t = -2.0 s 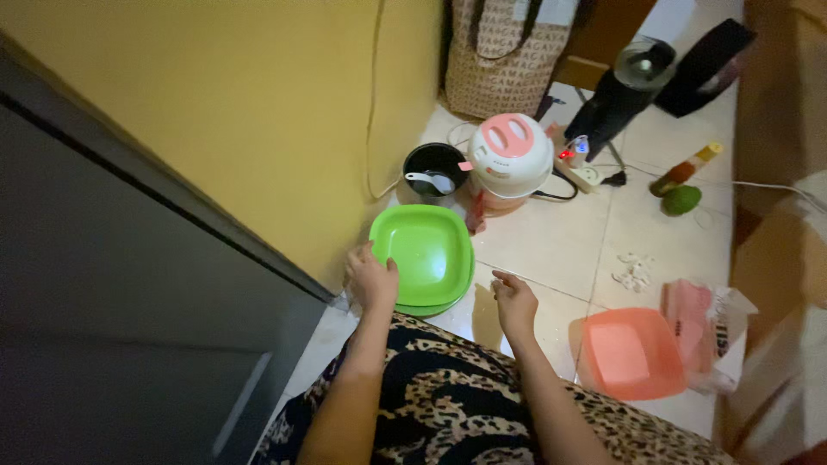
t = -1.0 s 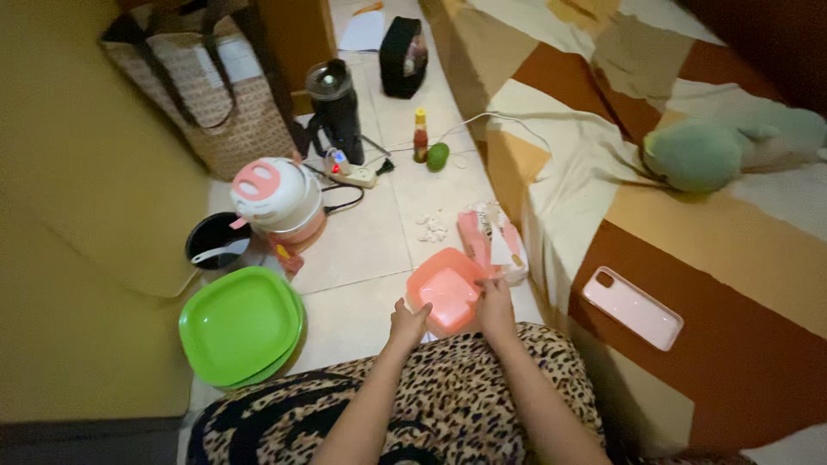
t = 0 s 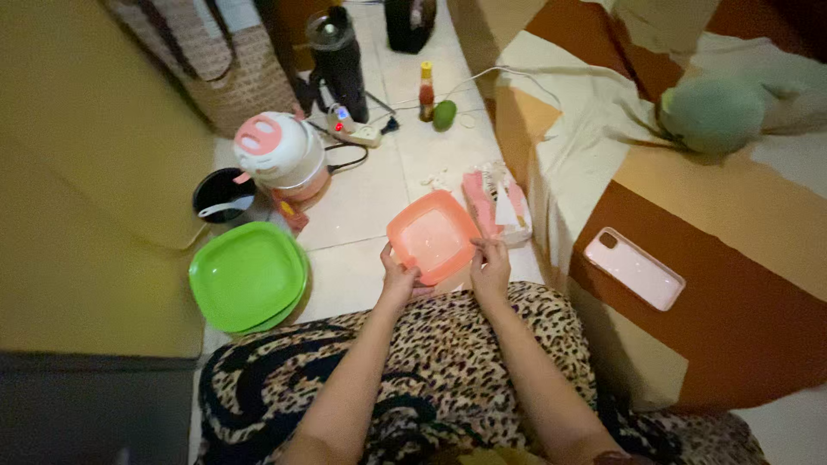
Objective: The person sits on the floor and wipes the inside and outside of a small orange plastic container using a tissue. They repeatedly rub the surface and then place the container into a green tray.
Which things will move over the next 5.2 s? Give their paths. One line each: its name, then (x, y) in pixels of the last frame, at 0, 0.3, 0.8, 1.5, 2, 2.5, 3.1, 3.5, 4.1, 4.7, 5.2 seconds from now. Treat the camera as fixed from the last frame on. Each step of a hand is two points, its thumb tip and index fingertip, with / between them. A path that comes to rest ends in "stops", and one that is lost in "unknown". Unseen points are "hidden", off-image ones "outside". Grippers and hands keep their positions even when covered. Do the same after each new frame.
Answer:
orange plastic container: (433, 238) (407, 243) (248, 186) (216, 167) (222, 172) (217, 130) (353, 208) (387, 220) (391, 234) (395, 242) (407, 242)
left hand: (418, 271)/(392, 243) (385, 278)/(362, 251) (208, 209)/(210, 203) (196, 188)/(180, 181) (199, 188)/(183, 182) (161, 146)/(136, 135) (286, 226)/(310, 209) (312, 230)/(314, 203) (325, 239)/(325, 218) (333, 243)/(339, 228) (343, 238)/(344, 222)
right hand: (477, 250)/(474, 241) (451, 253)/(459, 242) (284, 178)/(285, 175) (231, 168)/(237, 154) (240, 167)/(241, 159) (259, 125)/(260, 120) (325, 195)/(317, 184) (339, 243)/(333, 235) (361, 285)/(355, 273) (373, 248)/(370, 238) (359, 270)/(360, 259)

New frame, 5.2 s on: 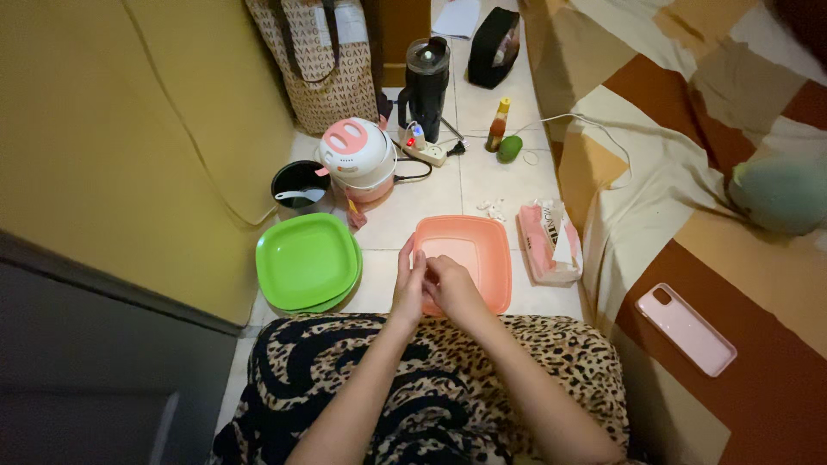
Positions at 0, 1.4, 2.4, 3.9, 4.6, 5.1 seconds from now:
orange plastic container: (463, 264) (468, 267) (466, 280) (477, 273) (450, 273) (453, 279)
left hand: (417, 251)/(416, 236) (425, 257)/(421, 237) (422, 267)/(419, 250) (433, 270)/(424, 243) (409, 269)/(401, 240) (409, 268)/(409, 239)
right hand: (423, 281)/(426, 272) (427, 295)/(425, 285) (427, 296)/(428, 288) (455, 236)/(457, 232) (463, 284)/(461, 284) (422, 302)/(425, 299)

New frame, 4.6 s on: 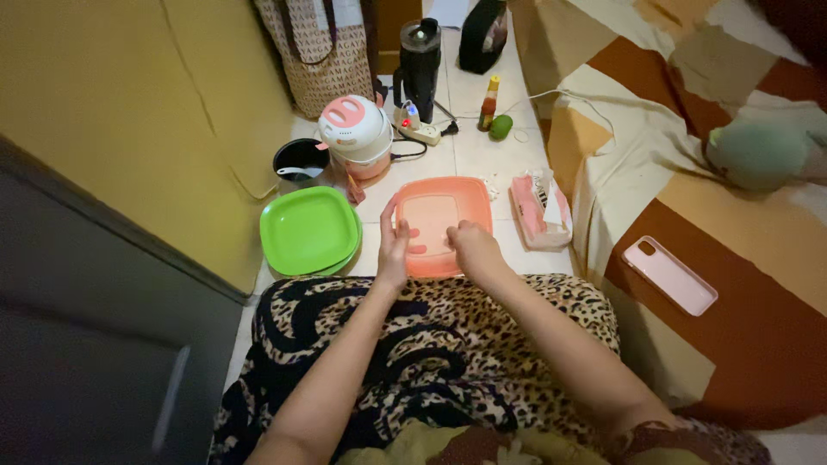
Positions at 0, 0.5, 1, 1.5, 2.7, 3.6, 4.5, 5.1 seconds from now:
left hand: (403, 220)/(396, 199) (403, 223)/(403, 200) (399, 220)/(404, 202) (394, 218)/(395, 202) (413, 235)/(404, 212) (402, 222)/(397, 207) (403, 227)/(403, 209) (411, 218)/(405, 212)
right hand: (454, 241)/(453, 241) (416, 259)/(419, 256) (417, 232)/(413, 219) (447, 225)/(448, 224) (453, 222)/(454, 218) (417, 263)/(416, 260) (421, 232)/(418, 226) (453, 232)/(452, 228)

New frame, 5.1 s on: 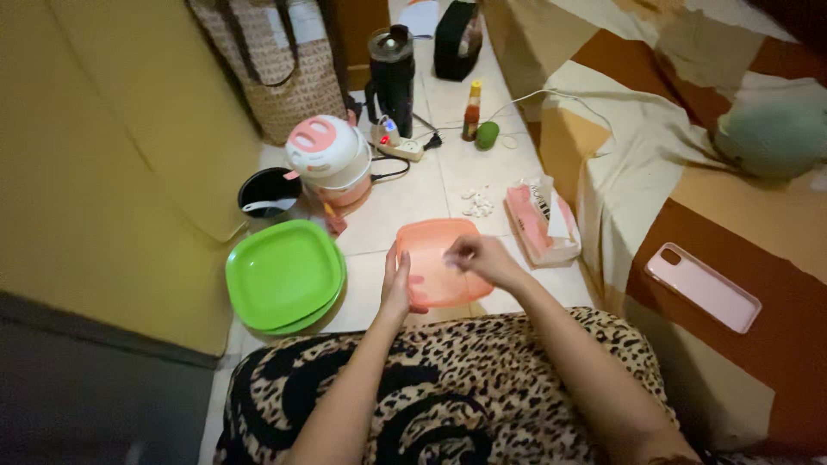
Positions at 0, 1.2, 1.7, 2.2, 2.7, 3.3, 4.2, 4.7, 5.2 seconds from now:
orange plastic container: (441, 262) (459, 267) (441, 259) (436, 255) (431, 262) (431, 266) (441, 276) (437, 281) (423, 270)
white tissue: (558, 220) (570, 196) (449, 223) (419, 264) (439, 236) (444, 281) (405, 234) (401, 276) (436, 251)
left hand: (405, 253)/(397, 245) (422, 251)/(422, 247) (398, 249)/(397, 238) (391, 262)/(384, 241) (394, 265)/(381, 244) (395, 269)/(384, 243) (394, 268)/(393, 249) (389, 270)/(390, 252) (383, 263)/(380, 243)
right hand: (453, 263)/(451, 259) (554, 206)/(559, 192) (434, 262)/(430, 259) (410, 284)/(415, 242) (437, 251)/(446, 226) (445, 289)/(447, 285) (408, 243)/(411, 233) (398, 283)/(400, 283) (427, 256)/(426, 241)

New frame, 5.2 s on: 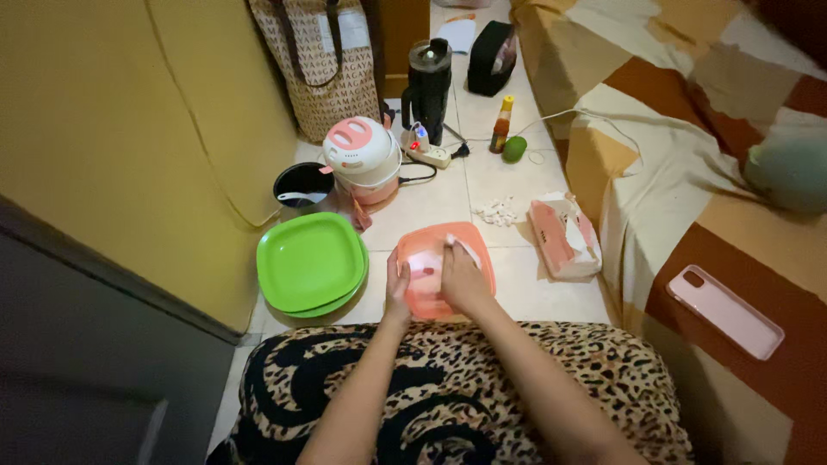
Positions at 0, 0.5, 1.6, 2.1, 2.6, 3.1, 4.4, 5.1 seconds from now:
white tissue: (457, 252) (424, 300) (436, 301) (422, 295) (459, 255) (441, 288) (431, 259) (457, 257)
left hand: (405, 259)/(403, 240) (406, 268)/(408, 248) (404, 267)/(401, 244) (398, 268)/(387, 239) (420, 268)/(415, 246) (409, 270)/(397, 244) stops
right hand: (447, 258)/(447, 243) (424, 293)/(414, 298) (434, 317)/(432, 314) (409, 323)/(414, 321) (469, 290)/(465, 250) (426, 309)/(435, 316) (410, 290)/(418, 254) (431, 305)/(454, 260)

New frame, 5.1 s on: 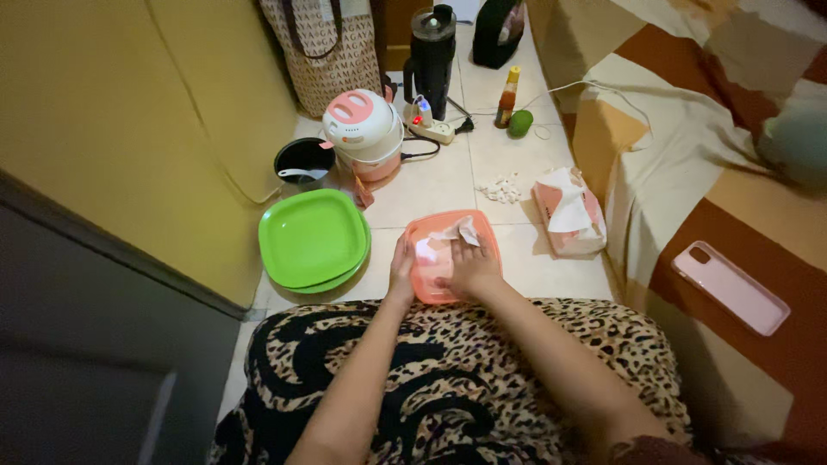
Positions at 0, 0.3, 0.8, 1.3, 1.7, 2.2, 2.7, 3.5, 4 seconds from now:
orange plastic container: (451, 256) (455, 264) (465, 261) (458, 267) (450, 242) (437, 250) (435, 242) (428, 245) (432, 257)
white tissue: (459, 234) (438, 237) (476, 238) (430, 251) (431, 264) (477, 276) (411, 243) (428, 254) (444, 211)
left hand: (407, 244)/(412, 228) (411, 247)/(417, 231) (427, 242)/(429, 227) (411, 249)/(417, 237) (389, 239)/(412, 239) (384, 241)/(407, 236) (396, 242)/(411, 234) (366, 247)/(411, 237) (404, 252)/(419, 264)
right hand: (432, 281)/(455, 237) (424, 285)/(433, 238) (431, 279)/(478, 240) (413, 282)/(412, 255) (428, 279)/(428, 273) (486, 241)/(463, 253) (419, 267)/(419, 250) (396, 271)/(397, 242) (441, 205)/(444, 216)

